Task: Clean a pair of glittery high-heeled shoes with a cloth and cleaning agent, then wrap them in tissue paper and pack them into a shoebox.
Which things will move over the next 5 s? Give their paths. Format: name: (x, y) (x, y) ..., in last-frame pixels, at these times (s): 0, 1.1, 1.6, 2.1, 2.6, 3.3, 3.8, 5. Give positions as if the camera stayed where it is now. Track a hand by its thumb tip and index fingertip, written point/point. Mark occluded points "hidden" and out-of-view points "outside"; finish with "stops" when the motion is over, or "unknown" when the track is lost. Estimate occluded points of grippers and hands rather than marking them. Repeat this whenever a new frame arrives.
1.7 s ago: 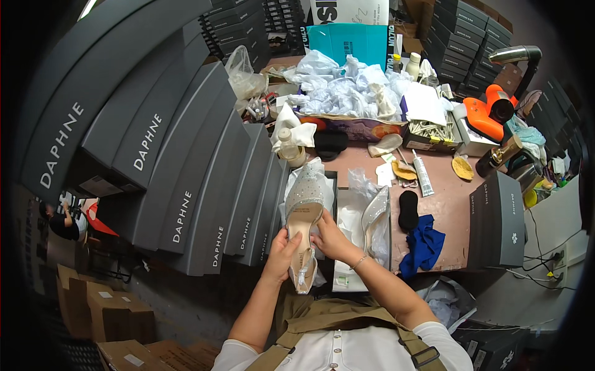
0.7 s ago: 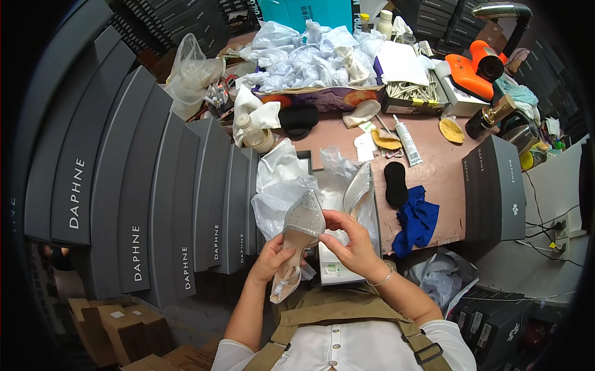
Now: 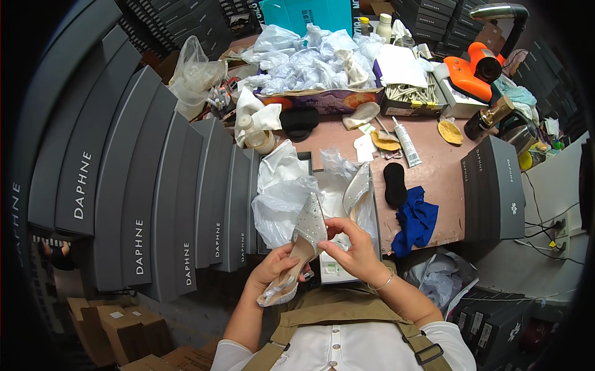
glittery silver high-heeled shoe: (300, 249) (306, 288) (306, 297) (307, 294) (318, 292) (318, 292) (309, 310) (314, 312)
white and silver tube with nozzle: (406, 143) (406, 143) (406, 143) (406, 143) (406, 143) (407, 142) (331, 237) (425, 268)
left hand: (299, 258)/(308, 250) (301, 286)/(305, 272) (305, 300)/(314, 285) (303, 298)/(313, 286) (328, 280)/(330, 257) (303, 252)/(319, 248) (291, 266)/(308, 259) (301, 275)/(319, 281)
right hand: (322, 246)/(327, 223) (339, 287)/(339, 261) (332, 289)/(334, 267) (330, 283)/(329, 261) (364, 243)/(350, 243) (408, 159)/(414, 139) (343, 242)/(330, 230) (426, 283)/(419, 247)

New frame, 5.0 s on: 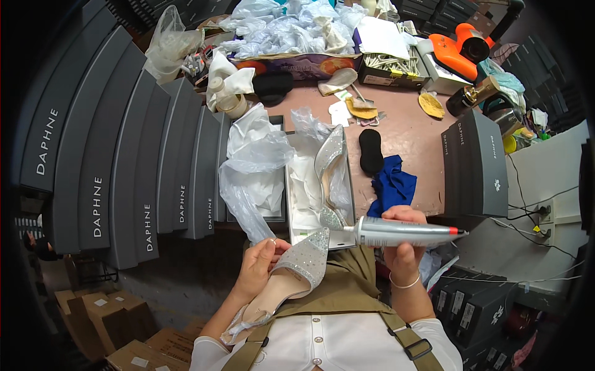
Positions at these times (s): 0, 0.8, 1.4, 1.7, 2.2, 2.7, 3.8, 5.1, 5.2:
glittery silver high-heeled shoe: (284, 283) (282, 284) (281, 287) (281, 287) (281, 288) (281, 285) (296, 293) (285, 269) (286, 262)
white and silver tube with nozzle: (404, 233) (395, 248) (397, 251) (391, 250) (389, 251) (401, 226) (334, 216) (401, 91) (393, 73)
left hand: (269, 241)/(289, 249) (269, 243)/(287, 251) (266, 247)/(283, 253) (266, 248)/(283, 253) (267, 248)/(284, 254) (263, 244)/(281, 250) (294, 252)/(303, 254) (296, 254)/(300, 237) (296, 250)/(301, 234)
right hand: (405, 250)/(397, 212) (375, 264)/(387, 231) (379, 272)/(389, 234) (371, 268)/(383, 234) (370, 268)/(382, 234) (409, 236)/(392, 205) (349, 210)/(320, 216) (399, 78)/(395, 83) (394, 62)/(389, 72)

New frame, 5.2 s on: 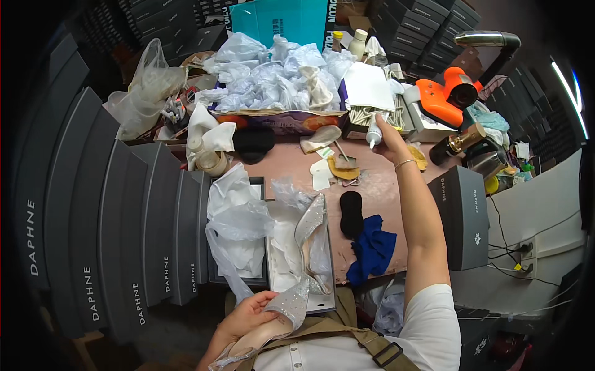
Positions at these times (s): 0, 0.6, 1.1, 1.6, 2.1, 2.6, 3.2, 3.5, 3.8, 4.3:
glittery silver high-heeled shoe: (270, 325) (262, 298) (263, 297) (257, 302) (257, 278) (276, 301) (273, 310) stops
white and silver tube with nozzle: (376, 130) (365, 121) stops
left hand: (278, 314)/(283, 298) (269, 287)/(272, 272) (270, 288)/(274, 273) (254, 291)/(269, 287) (258, 268)/(255, 253) (277, 296)/(268, 276) (275, 296)/(266, 279) (276, 296)/(270, 273) (278, 298)/(270, 275) (275, 298)/(267, 283)
right hand: (378, 116)/(371, 126) (369, 247)/(371, 241) (304, 174)/(301, 169) (307, 163)/(303, 157) (317, 239)/(304, 225) (292, 279)/(285, 258) (284, 285)/(276, 264) (280, 290)/(272, 269) (281, 291)/(274, 270) unknown

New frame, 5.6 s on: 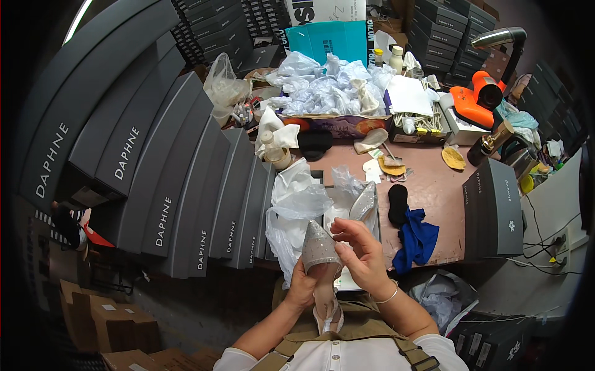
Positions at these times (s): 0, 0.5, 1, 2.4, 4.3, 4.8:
glittery silver high-heeled shoe: (323, 271) (334, 235) (342, 215) (366, 226) stops
glittery silver high-heeled shoe: (363, 204) (363, 204) (363, 204) (296, 243) (319, 239) (319, 239)
translucent white wrapping tissue: (346, 182) (346, 182) (346, 182) (381, 214) (325, 257) (341, 281)
left hand: (325, 264)/(325, 246) (310, 228)/(299, 208) (338, 264)/(337, 247) (302, 232)/(306, 228) (265, 243)/(267, 226) (262, 282)/(257, 276)
right hand: (337, 248)/(338, 221) (338, 278)/(335, 256) (347, 256)/(354, 239) (393, 223)/(394, 218) (391, 263)/(392, 263) (415, 255)/(413, 251)

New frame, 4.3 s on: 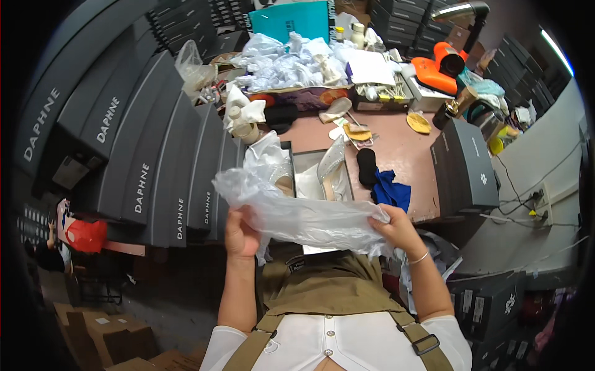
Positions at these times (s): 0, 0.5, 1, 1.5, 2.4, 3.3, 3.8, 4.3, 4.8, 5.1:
glittery silver high-heeled shoe: (282, 182) (282, 182) (282, 182) (282, 182) (282, 182) (282, 182) (283, 191) (284, 197) stops
translucent white wrapping tissue: (302, 218) (322, 241) (326, 245) (324, 242) (325, 247) (312, 221) (315, 206) (316, 198) (363, 190) (356, 183)
left hand: (242, 209)/(242, 194) (243, 253)/(238, 248) (261, 256)/(260, 245) (246, 246)/(251, 235) (259, 251)/(277, 238) (254, 211)/(255, 167) (305, 197)/(306, 196) (315, 188)/(312, 183) (275, 189)/(267, 182) (279, 203)/(277, 199)
right hand: (368, 219)/(369, 220) (391, 213)/(389, 209) (393, 217)/(392, 209) (404, 214)/(401, 202) (332, 247)/(324, 230) (333, 221)/(332, 220) (347, 225)/(342, 215) (399, 234)/(402, 219) (379, 208)/(377, 206) (372, 197)/(368, 189)

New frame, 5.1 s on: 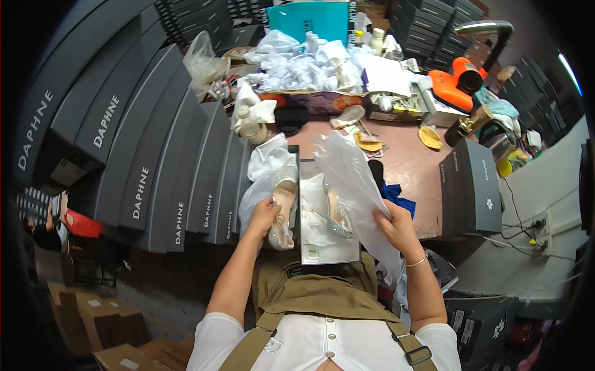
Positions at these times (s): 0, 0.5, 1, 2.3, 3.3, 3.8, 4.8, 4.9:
glittery silver high-heeled shoe: (284, 202) (297, 288) (310, 291) (287, 296) (289, 290) (289, 286) (310, 270) (309, 272)
translucent white wrapping tissue: (361, 198) (301, 212) (292, 233) (315, 270) (312, 268) (313, 264) (310, 237) (307, 237)
left hand: (281, 207)/(279, 203) (299, 260)/(326, 263) (305, 261)/(304, 240) (307, 263)/(313, 242) (300, 270)/(303, 243) (297, 268)/(298, 246) (303, 244)/(293, 215) (303, 244)/(294, 216)
right hand: (376, 212)/(373, 203) (332, 252)/(325, 241) (341, 244)/(335, 235) (336, 265)/(316, 209) (349, 253)/(351, 218) (345, 251)/(344, 249) (323, 276)/(319, 255) (309, 270)/(306, 254)

